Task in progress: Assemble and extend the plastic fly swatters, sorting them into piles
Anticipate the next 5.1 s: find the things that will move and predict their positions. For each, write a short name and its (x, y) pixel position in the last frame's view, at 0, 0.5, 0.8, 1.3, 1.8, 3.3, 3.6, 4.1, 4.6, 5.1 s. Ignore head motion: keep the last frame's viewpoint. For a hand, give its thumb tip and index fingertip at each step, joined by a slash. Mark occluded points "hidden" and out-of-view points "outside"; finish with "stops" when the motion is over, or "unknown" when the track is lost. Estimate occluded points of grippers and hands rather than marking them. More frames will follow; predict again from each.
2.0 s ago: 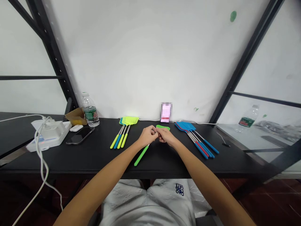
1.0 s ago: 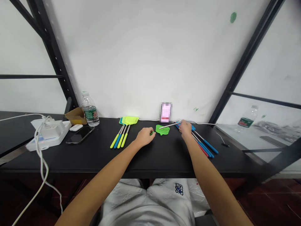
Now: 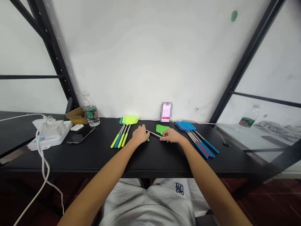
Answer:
green swatter handle grip: (148, 139) (148, 134) (148, 133) (146, 131) (148, 133) (147, 144) (146, 144) stops
telescopic metal rod: (155, 134) (153, 132) (154, 134) (155, 129) (162, 131) (159, 127) stops
left hand: (149, 132)/(145, 130) (151, 136)/(148, 131) (144, 133)/(146, 131) (144, 133)/(144, 131) (147, 133)/(147, 134) (158, 133)/(155, 136) (157, 130)/(154, 134) (156, 130)/(154, 135) stops
right hand: (160, 139)/(165, 140) (157, 139)/(161, 138) (160, 139)/(161, 140) (161, 127)/(162, 130) (169, 119)/(169, 125) (168, 123)/(167, 127) (160, 129)/(170, 127) (162, 133)/(168, 126) (164, 128)/(164, 130) (164, 130)/(165, 132)

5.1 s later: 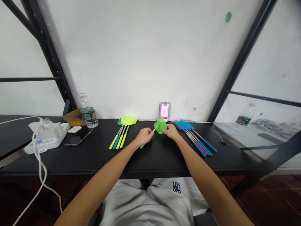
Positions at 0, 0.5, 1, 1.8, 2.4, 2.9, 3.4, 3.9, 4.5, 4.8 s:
green fly swatter head: (160, 126) (174, 118) (174, 117) (174, 118) (173, 121) (173, 119) (171, 118) (172, 120) stops
right hand: (163, 130)/(163, 132) (168, 122)/(168, 125) (167, 121)/(167, 124) (167, 122)/(168, 124) (168, 123)/(169, 124) (167, 123)/(168, 125) (166, 122)/(169, 125) (166, 124)/(168, 126) (165, 124)/(168, 126) (164, 124)/(166, 128)

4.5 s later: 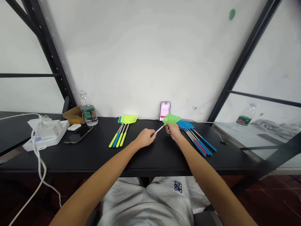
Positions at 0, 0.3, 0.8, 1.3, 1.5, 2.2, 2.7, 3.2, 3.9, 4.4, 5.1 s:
green fly swatter head: (171, 119) (171, 119) (173, 119) (188, 119) (189, 118) (193, 118) (192, 118) (190, 118) (177, 118) (176, 115) (164, 121)
green swatter handle grip: hidden hidden hidden hidden hidden hidden hidden hidden hidden (145, 142) (142, 152)
telescopic metal rod: (160, 129) (160, 129) (160, 129) (165, 128) (165, 127) (166, 125) (165, 125) (164, 126) (160, 128) (161, 127) (152, 136)
left hand: (156, 134)/(154, 139) (157, 134)/(154, 138) (157, 134)/(154, 138) (156, 135)/(151, 139) (155, 134)/(151, 138) (151, 130)/(151, 132) (149, 131)/(149, 133) (149, 132)/(149, 135) (154, 134)/(153, 137) (158, 134)/(156, 137) (159, 133)/(155, 137)
right hand: (165, 123)/(168, 125) (164, 122)/(166, 126) (163, 123)/(169, 126) (176, 121)/(181, 124) (178, 120)/(182, 123) (184, 117)/(184, 120) (182, 118)/(183, 121) (180, 117)/(182, 122) (168, 119)/(165, 124) (168, 117)/(165, 123) (157, 124)/(157, 131)

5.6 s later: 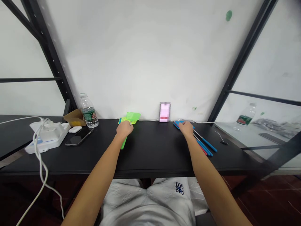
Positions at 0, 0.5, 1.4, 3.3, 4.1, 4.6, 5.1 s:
blue fly swatter head: (181, 124) (184, 125) (183, 125) hidden (174, 124) (165, 122) (159, 124)
blue swatter handle with metal rod: (206, 142) (207, 143) (208, 144) hidden (153, 137) (151, 135) (138, 149)
left hand: (132, 125)/(131, 127) (126, 129)/(124, 127) (128, 130)/(125, 128) (153, 134)/(151, 131) (159, 140)/(154, 141) (156, 135)/(150, 140) (155, 132)/(152, 138)
right hand: (180, 124)/(180, 126) (187, 127)/(193, 127) (188, 130)/(190, 128) unknown

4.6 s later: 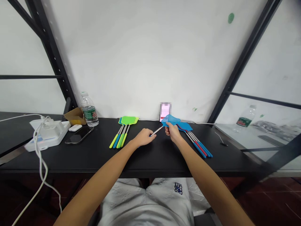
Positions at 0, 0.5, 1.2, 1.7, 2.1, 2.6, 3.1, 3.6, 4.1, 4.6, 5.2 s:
blue fly swatter head: (171, 121) (162, 123) (162, 122) (162, 119) (161, 120) (163, 123) (166, 127) (164, 127) stops
blue swatter handle with metal rod: (152, 135) (139, 149) stops
left hand: (157, 135)/(151, 140) (156, 132)/(153, 138) (156, 131)/(152, 136) (157, 129)/(154, 135) (157, 130)/(154, 135) (158, 132)/(155, 137) (159, 135)/(156, 139) (157, 135)/(154, 139) stops
right hand: (165, 122)/(167, 127) (155, 126)/(157, 132) (156, 124)/(159, 131) (159, 121)/(160, 130) (167, 120)/(167, 123) (169, 123)/(169, 120) (171, 119)/(169, 121) (168, 124)/(167, 121) (169, 125)/(169, 124) (171, 118)/(168, 122) (169, 126)/(167, 122)

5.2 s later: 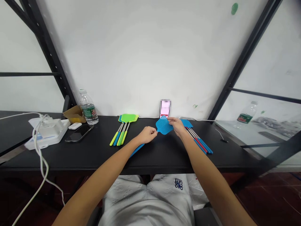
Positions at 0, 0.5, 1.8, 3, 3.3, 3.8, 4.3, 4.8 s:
blue fly swatter head: (164, 126) (165, 126) (164, 126) (171, 127) (169, 130) (176, 131) stops
blue swatter handle with metal rod: (140, 147) (140, 147) (141, 147) (141, 148) (141, 148) (141, 148) (140, 147) (156, 131)
right hand: (169, 123)/(167, 119) (169, 122)/(168, 122) (171, 125)/(168, 123) (175, 125)/(174, 125) (174, 125)/(173, 125) (162, 123)/(163, 128) (154, 126)/(157, 132) (165, 119)/(169, 124)

